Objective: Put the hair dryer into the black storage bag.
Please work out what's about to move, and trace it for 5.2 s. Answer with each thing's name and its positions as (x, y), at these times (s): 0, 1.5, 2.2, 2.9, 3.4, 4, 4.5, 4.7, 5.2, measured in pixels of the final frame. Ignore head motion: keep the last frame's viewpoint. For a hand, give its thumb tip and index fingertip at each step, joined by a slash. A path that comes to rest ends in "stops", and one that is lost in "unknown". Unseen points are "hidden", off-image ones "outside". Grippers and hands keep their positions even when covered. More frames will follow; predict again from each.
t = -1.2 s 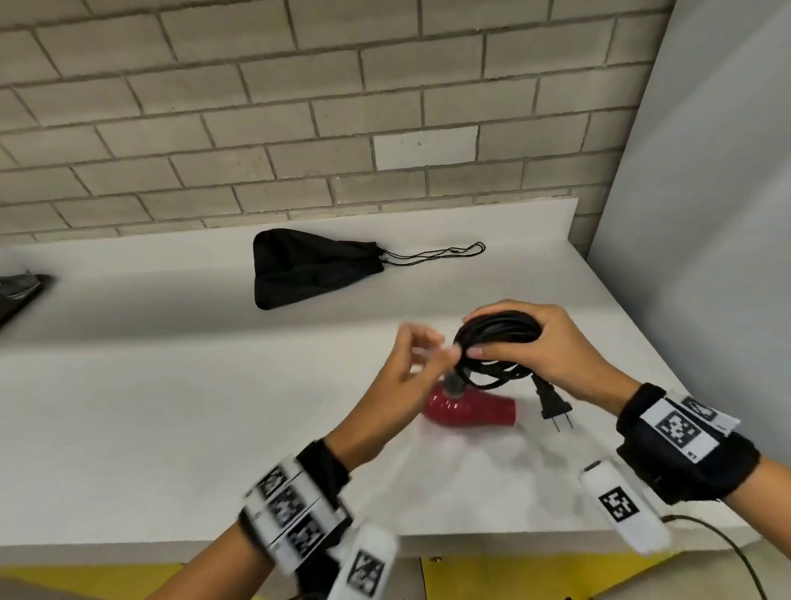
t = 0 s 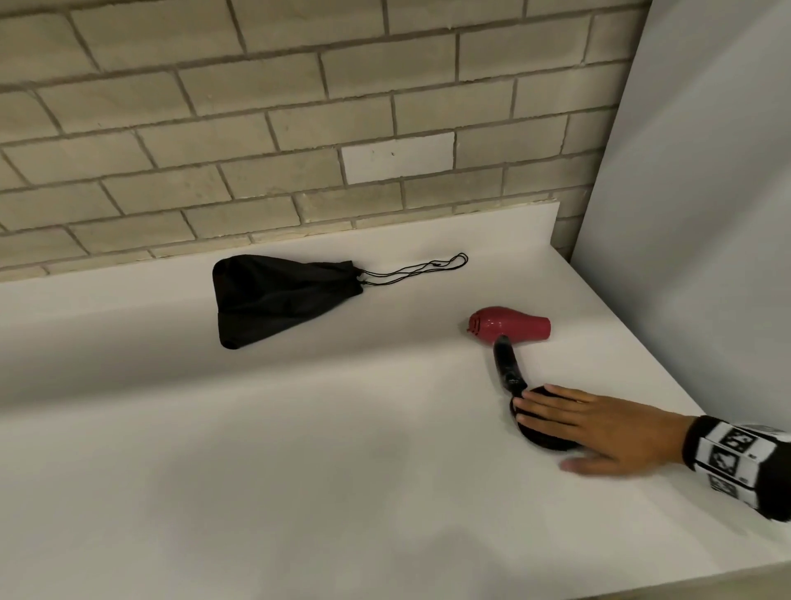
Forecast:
red hair dryer with black coiled cord: hidden (507, 330) (507, 330) (507, 330) (507, 330) (507, 330) (507, 330) (504, 332) (498, 351)
black drawstring storage bag: (279, 297) hidden hidden (369, 415) (401, 418) (427, 384) (424, 389) (428, 386) (420, 395)

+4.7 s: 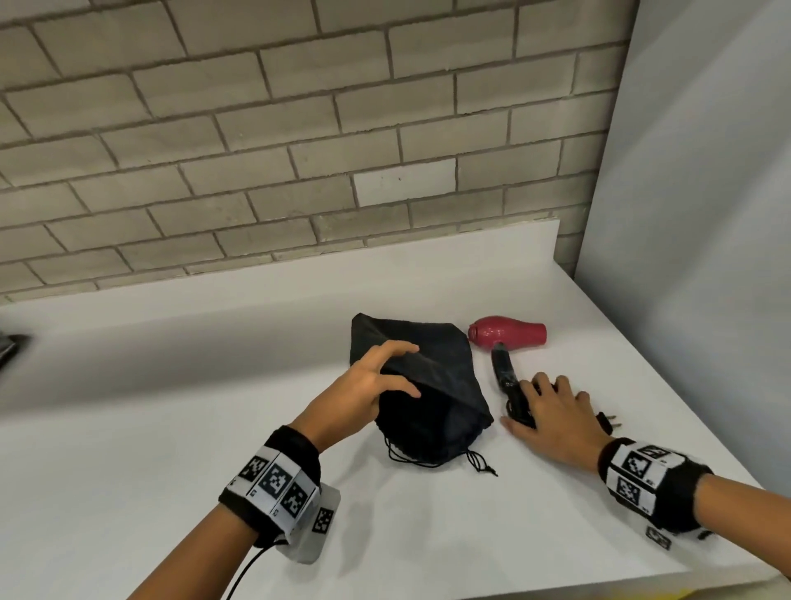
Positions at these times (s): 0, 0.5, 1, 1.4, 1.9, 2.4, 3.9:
red hair dryer with black coiled cord: (502, 340) (487, 352) (447, 396) (423, 393) (418, 407) (420, 409) (414, 396)
black drawstring storage bag: (424, 384) (417, 392) (404, 374) (395, 379) (388, 372) (371, 354) (394, 358)
left hand: (375, 390)/(418, 391) (364, 395)/(412, 349) (366, 422)/(409, 358) (397, 412)/(433, 347) (387, 421)/(426, 355) (349, 421)/(395, 372) (381, 387)/(376, 367)
right hand: (502, 418)/(524, 390) (570, 386)/(557, 385) (520, 407)/(517, 411) (445, 433)/(435, 401) (418, 427)/(415, 386) (412, 440)/(394, 394) (437, 393)/(434, 387)

